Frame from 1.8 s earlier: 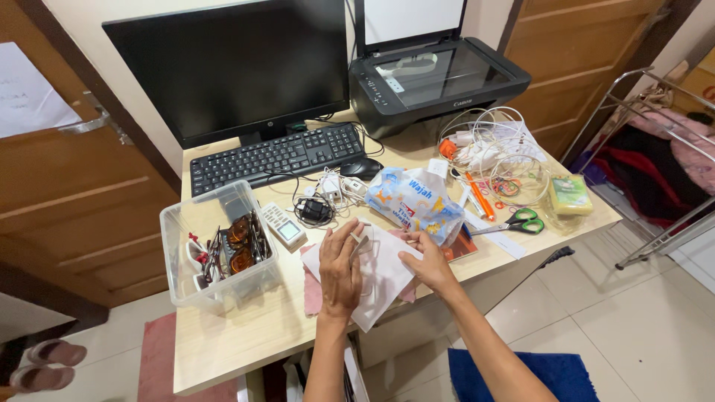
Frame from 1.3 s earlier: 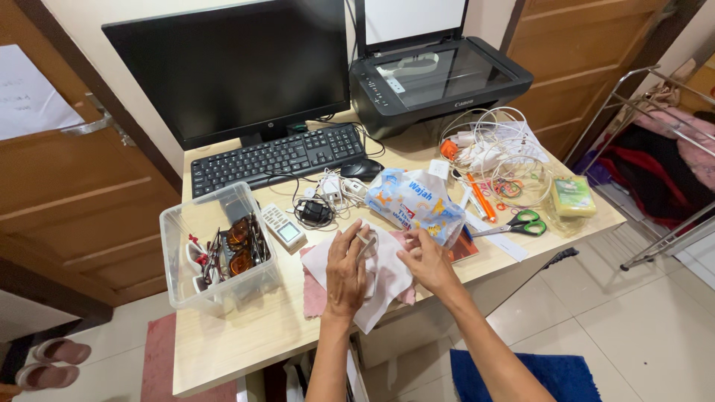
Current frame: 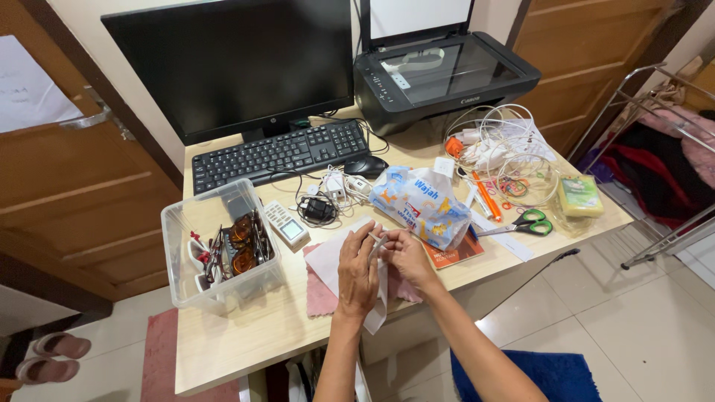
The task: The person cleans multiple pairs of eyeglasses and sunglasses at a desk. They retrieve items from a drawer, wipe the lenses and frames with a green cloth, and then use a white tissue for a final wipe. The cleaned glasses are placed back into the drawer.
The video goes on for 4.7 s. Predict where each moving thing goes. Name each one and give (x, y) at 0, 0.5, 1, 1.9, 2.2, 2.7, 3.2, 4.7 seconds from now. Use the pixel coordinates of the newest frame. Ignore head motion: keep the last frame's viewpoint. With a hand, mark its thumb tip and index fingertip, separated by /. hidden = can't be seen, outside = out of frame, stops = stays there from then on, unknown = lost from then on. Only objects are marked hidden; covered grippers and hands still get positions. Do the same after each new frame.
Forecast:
white tissue: (371, 279) (368, 280) (356, 269) (366, 276) (369, 278) (370, 276) (370, 275) (369, 269)
pale-framed sunglasses: (377, 252) (376, 254) (364, 264) (365, 260) (369, 257) (370, 260) stops
left hand: (375, 252)/(379, 226) (370, 251)/(376, 227) (329, 258)/(339, 246) (356, 258)/(353, 251) (364, 256)/(367, 256) (353, 253)/(373, 266) (350, 251)/(361, 262) (360, 246)/(349, 240)
right hand: (380, 252)/(381, 239) (379, 260)/(375, 245) (377, 287)/(357, 269) (375, 276)/(364, 258) (384, 257)/(380, 254) (383, 257)/(391, 239) (388, 266)/(373, 233) (363, 265)/(386, 226)

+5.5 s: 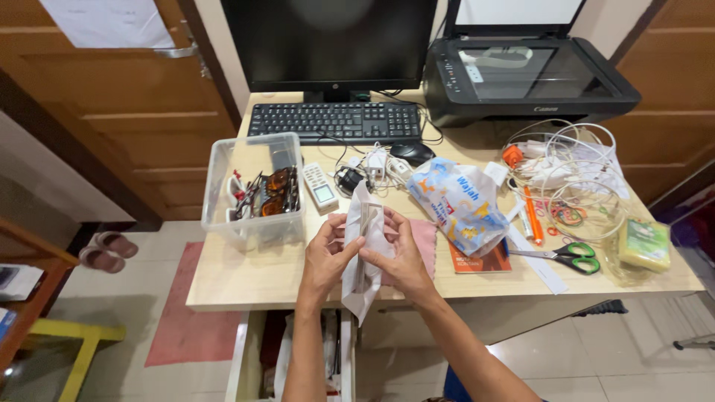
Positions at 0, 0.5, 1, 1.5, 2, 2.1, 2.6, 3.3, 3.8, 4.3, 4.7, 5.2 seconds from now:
white tissue: (363, 252) (186, 375) outside (215, 366) (205, 378) (206, 380) (203, 386) (81, 394) stops
pale-framed sunglasses: (363, 248) (297, 316) (276, 366) hidden hidden hidden hidden hidden hidden hidden hidden hidden
thin black-framed eyeglasses: hidden hidden hidden hidden hidden hidden hidden hidden hidden (245, 186) (238, 161) (295, 249)
left hand: (361, 241)/(350, 217) (295, 299)/(296, 277) (277, 345)/(279, 335) (260, 312)/(258, 319) (257, 312)/(258, 317) (258, 312)/(258, 319) (262, 314)/(262, 316) (247, 300)/(256, 300) (174, 216)/(175, 194) (189, 217)/(189, 195) (184, 216)/(183, 193) (269, 242)/(274, 227)
right hand: (360, 252)/(383, 209) (305, 286)/(314, 265) (289, 328)/(299, 321) (300, 308)/(304, 312) (276, 342)/(285, 339) (276, 343)/(286, 340) (271, 345)/(277, 336) (263, 347)/(270, 334) (248, 195)/(244, 192) (249, 189)/(253, 181) (250, 184)/(257, 166) (326, 268)/(325, 257)

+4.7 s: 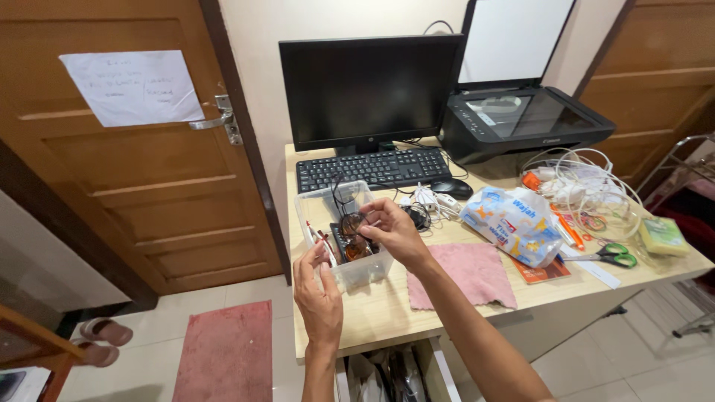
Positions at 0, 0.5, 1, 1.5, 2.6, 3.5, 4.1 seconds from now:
thin black-framed eyeglasses: (347, 210) (431, 277) (477, 273) (464, 266) (457, 263) (454, 274) (454, 272)
left hand: (322, 264)/(320, 243) (416, 273)/(423, 257) (468, 279)/(467, 276) (459, 268)/(457, 266) (444, 262)/(443, 264) (424, 276)/(434, 268) (431, 275)/(432, 275)
right hand: (362, 229)/(363, 212) (456, 291)/(447, 282) (502, 268)/(484, 268) (472, 264)/(471, 237) (478, 247)/(467, 240) (464, 258)/(465, 255) (464, 258)/(462, 255)

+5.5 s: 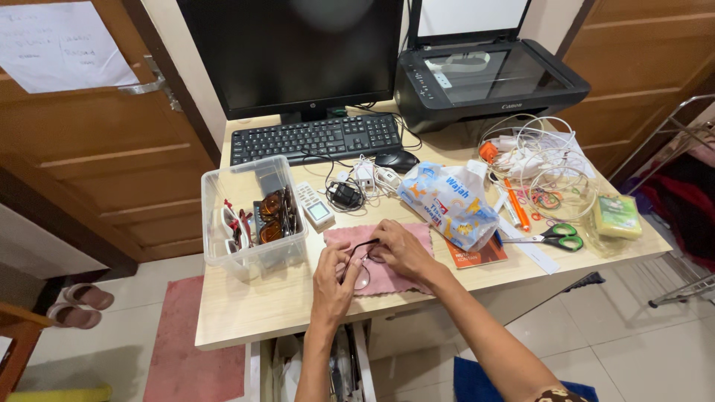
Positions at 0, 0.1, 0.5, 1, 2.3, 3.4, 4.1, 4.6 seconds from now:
thin black-framed eyeglasses: (364, 259) (366, 259) (372, 249) (379, 245) (374, 240) stops
green cloth: hidden hidden hidden hidden (391, 229) (386, 244) stops
left hand: (358, 259)/(352, 262) (361, 260)/(353, 267) (372, 245)/(369, 249) (379, 236)/(386, 215) (375, 239)/(381, 216) (373, 237)/(380, 215) (374, 239)/(381, 217) (373, 243)/(378, 215)
right hand: (374, 254)/(376, 245) (376, 247)/(377, 240) (379, 218)/(378, 217) (376, 222)/(371, 218) (387, 256)/(381, 238) (377, 288)/(375, 284) (379, 285)/(374, 280) (383, 288)/(374, 281)

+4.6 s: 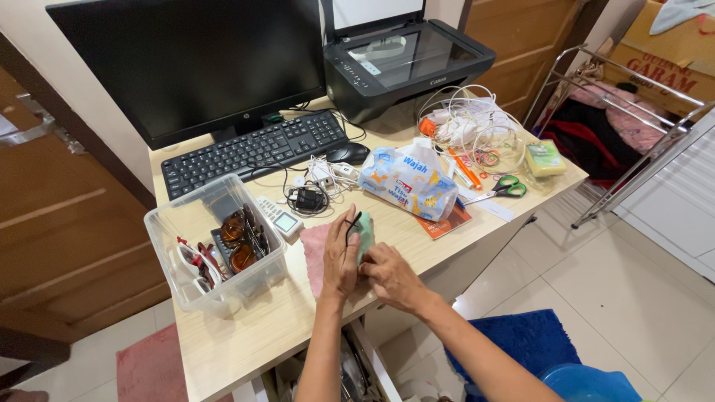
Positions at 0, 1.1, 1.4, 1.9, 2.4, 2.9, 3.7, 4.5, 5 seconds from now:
thin black-framed eyeglasses: (352, 234) (351, 231) (354, 231) (356, 234) (356, 235) (356, 234) (352, 232) (377, 243) (372, 267)
pink cloth: (316, 255) (316, 255) (316, 255) (316, 255) (316, 255) (316, 255) (316, 255) (339, 263) (344, 234)
green cloth: (364, 234) (367, 254) (370, 251) (369, 253) (369, 251) (370, 252) (373, 246) (359, 214) (353, 235)
left hand: (355, 235)/(351, 208) (349, 228)/(353, 210) (353, 230)/(357, 211) (355, 233)/(360, 213) (356, 234)/(360, 214) (355, 235)/(358, 214) (354, 231)/(356, 213) (389, 246)/(377, 216) (386, 269)/(370, 239)
right hand: (373, 276)/(364, 272) (363, 245)/(361, 238) (371, 249)/(363, 239) (372, 242)/(366, 237) (370, 250)/(362, 242) (371, 245)/(368, 240) (377, 228)/(377, 225) (358, 226)/(351, 220) (347, 246)/(336, 248)

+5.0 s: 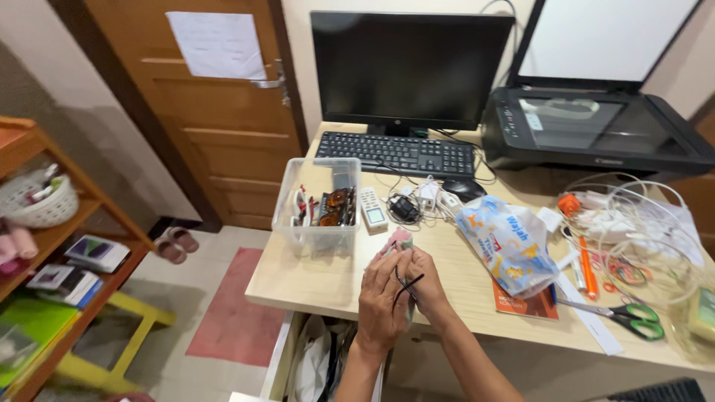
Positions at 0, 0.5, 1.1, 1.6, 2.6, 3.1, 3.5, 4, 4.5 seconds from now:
thin black-framed eyeglasses: (402, 281) (351, 302) (245, 367) outside outside outside outside (221, 398) (269, 375)
pink cloth: (398, 243) (348, 265) (207, 374) outside outside outside (220, 391) (244, 368) (342, 342)
green cloth: (407, 250) (366, 300) (264, 318) outside outside outside outside outside (357, 358)
left hand: (406, 285)/(406, 254) (349, 315)/(346, 279) (220, 400)/(219, 358) outside outside outside outside outside/(183, 395) (249, 378)/(266, 326)
right hand: (397, 255)/(387, 252) (357, 273)/(344, 271) (262, 314)/(249, 314) (219, 356)/(206, 349) (213, 378)/(190, 365) (210, 376)/(204, 373) (228, 367)/(225, 358) (278, 348)/(268, 329) (360, 313)/(347, 302)

